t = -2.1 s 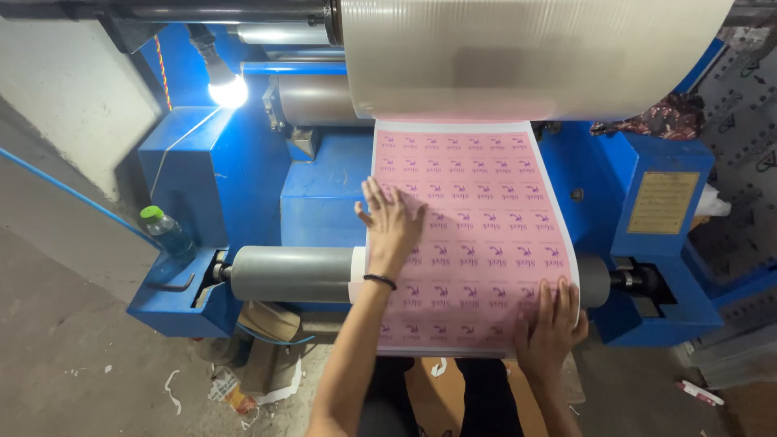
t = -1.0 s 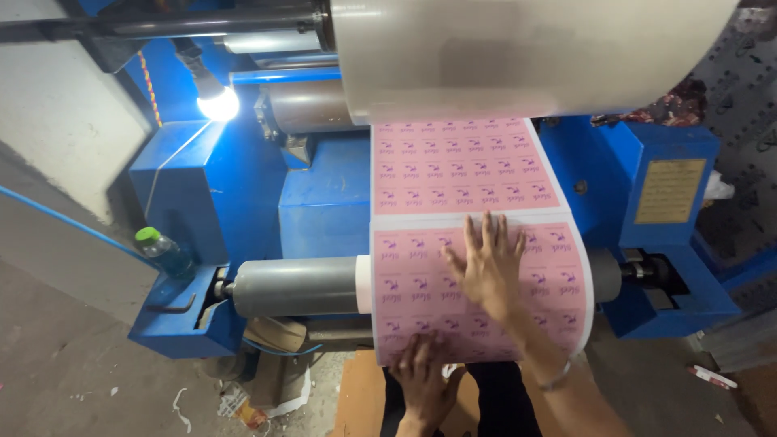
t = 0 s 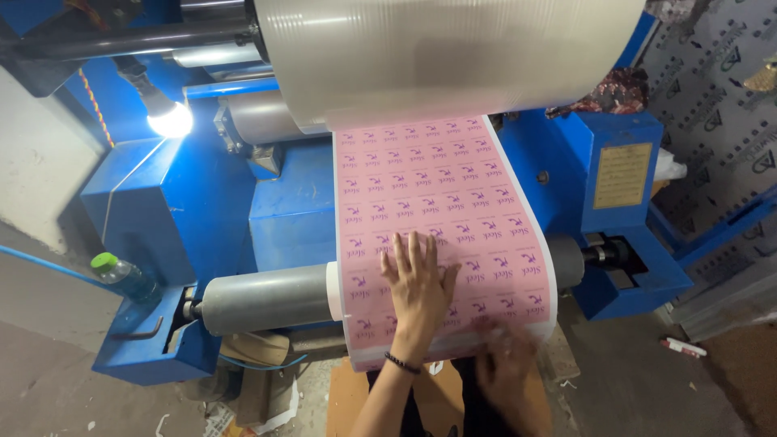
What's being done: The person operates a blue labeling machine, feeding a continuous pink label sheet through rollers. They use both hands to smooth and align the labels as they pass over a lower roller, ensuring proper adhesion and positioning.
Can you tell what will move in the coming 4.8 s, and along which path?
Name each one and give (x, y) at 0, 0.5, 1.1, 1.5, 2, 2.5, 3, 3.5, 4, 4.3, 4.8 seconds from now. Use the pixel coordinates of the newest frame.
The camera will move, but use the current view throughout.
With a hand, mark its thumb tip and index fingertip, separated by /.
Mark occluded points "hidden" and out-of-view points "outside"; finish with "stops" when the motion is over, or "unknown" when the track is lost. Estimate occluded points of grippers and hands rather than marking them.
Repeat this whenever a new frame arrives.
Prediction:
left hand: (455, 264)/(428, 236) (459, 334)/(439, 307) (396, 255)/(357, 236) (453, 260)/(425, 232) (460, 336)/(437, 300) (442, 362)/(403, 338) (437, 246)/(404, 221) (464, 322)/(435, 286) (462, 373)/(439, 346) (394, 303)/(364, 283) (450, 227)/(425, 204)
right hand: (482, 344)/(484, 324) (453, 197)/(481, 173) (466, 290)/(490, 257) (472, 344)/(495, 315) (481, 213)/(506, 188) (445, 266)/(474, 228) (457, 354)/(485, 317) (502, 254)/(537, 222) (437, 241)/(452, 211) (443, 287)/(459, 249) (453, 351)/(470, 323)

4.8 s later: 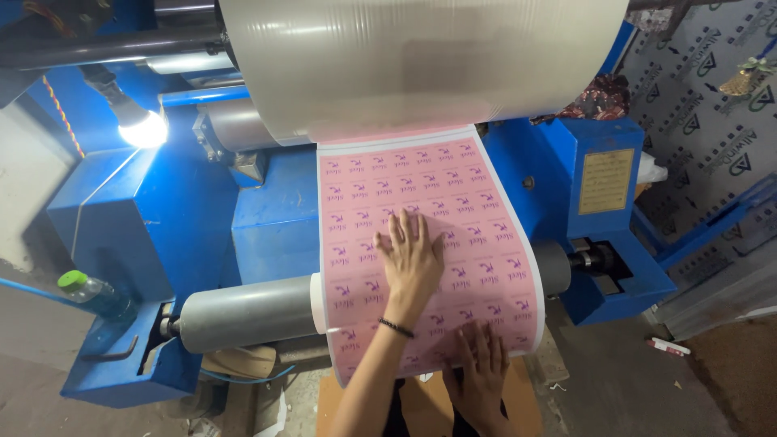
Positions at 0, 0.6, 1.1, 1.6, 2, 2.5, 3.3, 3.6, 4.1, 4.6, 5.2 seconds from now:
left hand: (440, 234)/(416, 212) (464, 336)/(437, 301) (446, 373)/(421, 341) (424, 239)/(399, 219) (458, 291)/(432, 261) (468, 362)/(448, 334) (426, 240)/(390, 212) (449, 283)/(410, 250) (462, 355)/(433, 318) (393, 280)/(360, 262) (467, 297)/(432, 259)
right hand: (445, 359)/(461, 331) (463, 223)/(484, 197) (430, 256)/(451, 222) (449, 328)/(469, 293) (490, 320)/(523, 293) (414, 227)/(441, 197) (427, 361)/(451, 316) (470, 342)/(499, 303) (434, 231)/(455, 199) (451, 312)/(471, 279) (459, 398)/(472, 369)

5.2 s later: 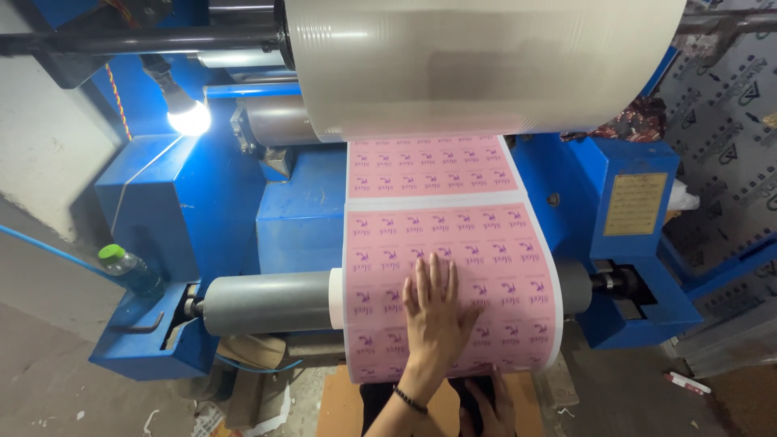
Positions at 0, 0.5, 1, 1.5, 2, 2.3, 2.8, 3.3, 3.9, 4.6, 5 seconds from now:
left hand: (481, 304)/(448, 263) (473, 384)/(478, 343) (425, 341)/(422, 300) (452, 401)/(433, 365) (417, 301)/(394, 276) (400, 206)/(376, 189) (421, 261)/(392, 238) (434, 343)/(405, 307) (390, 260)/(368, 236) (403, 278)/(370, 249) (412, 339)/(376, 304)
right hand: (463, 406)/(479, 378) (478, 347)/(457, 328) (428, 367)/(418, 338) (469, 209)/(486, 187) (484, 272)/(497, 249) (488, 317)/(505, 289) (532, 310)/(547, 289) (483, 222)/(490, 203) (497, 299)/(504, 271) (509, 373)/(522, 349) (506, 239)/(526, 207)

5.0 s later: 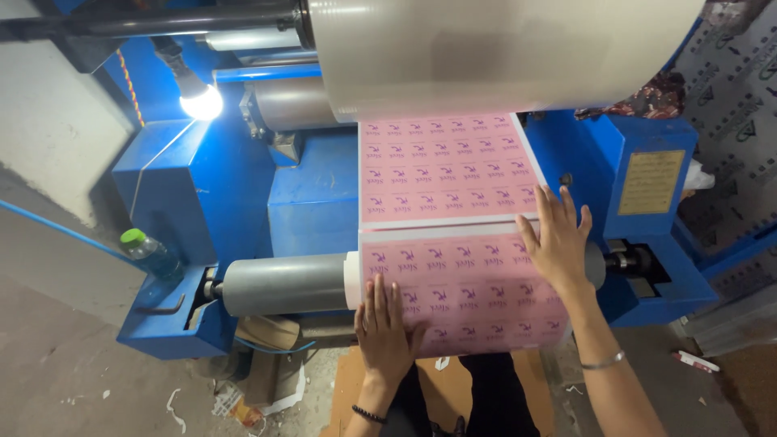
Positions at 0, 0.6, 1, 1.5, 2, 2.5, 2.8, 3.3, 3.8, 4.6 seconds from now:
left hand: (427, 320)/(392, 286) (419, 378)/(386, 353) (412, 251)/(376, 224) (423, 264)/(382, 235) (429, 332)/(390, 303) (413, 294)/(381, 266) (431, 218)/(393, 193) (463, 286)/(431, 251) (459, 352)/(441, 321) (428, 247)/(407, 228)
right hand: (520, 221)/(541, 189) (528, 295)/(548, 266) (525, 348)/(551, 326) (552, 320)/(594, 295) (461, 221)/(485, 189) (464, 294)/(485, 257) (465, 332)/(488, 302) (510, 339)/(534, 310) (467, 234)/(502, 205) (479, 355)/(508, 329)

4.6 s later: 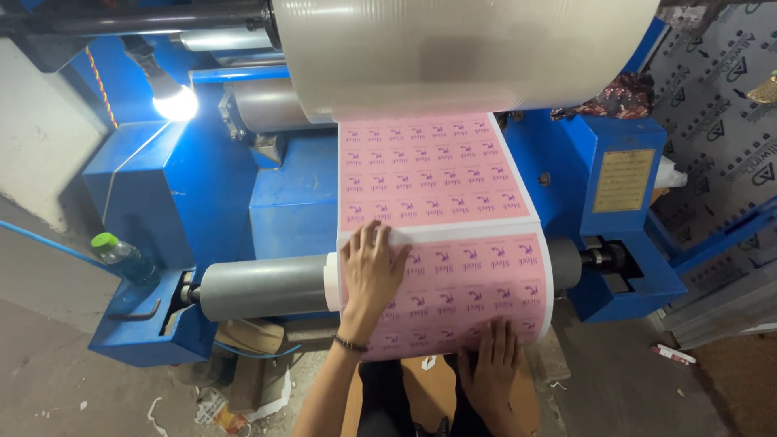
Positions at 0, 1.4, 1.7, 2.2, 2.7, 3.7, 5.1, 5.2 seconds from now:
left hand: (408, 246)/(388, 227) (421, 301)/(392, 280) (419, 235)/(395, 212) (437, 241)/(409, 216) (454, 312)/(427, 278) (405, 230)/(376, 205) (401, 337)/(375, 320) (401, 305)/(374, 289)
right hand: (462, 352)/(490, 325) (453, 290)/(473, 256) (449, 329)/(471, 299) (456, 399)/(454, 377) (475, 245)/(492, 212) (493, 340)/(514, 316) (436, 278)/(461, 243) (435, 294)/(463, 259)

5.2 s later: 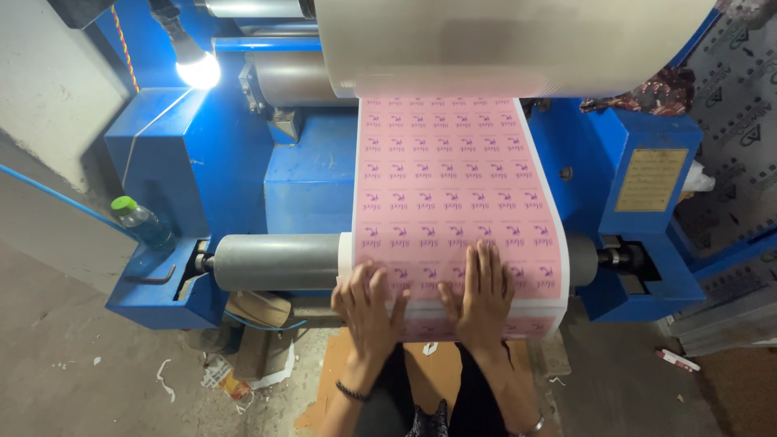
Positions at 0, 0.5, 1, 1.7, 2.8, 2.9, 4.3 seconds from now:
left hand: (408, 290)/(383, 272) (425, 213)/(397, 191) (430, 297)/(406, 266) (422, 302)/(397, 272) (460, 281)/(431, 244) (460, 292)/(432, 253) (465, 234)/(440, 206)
right hand: (444, 283)/(475, 249) (454, 345)/(473, 320) (516, 220)/(559, 201) (430, 257)/(459, 220) (514, 261)/(556, 233) (511, 238)/(549, 211) (447, 349)/(471, 320)

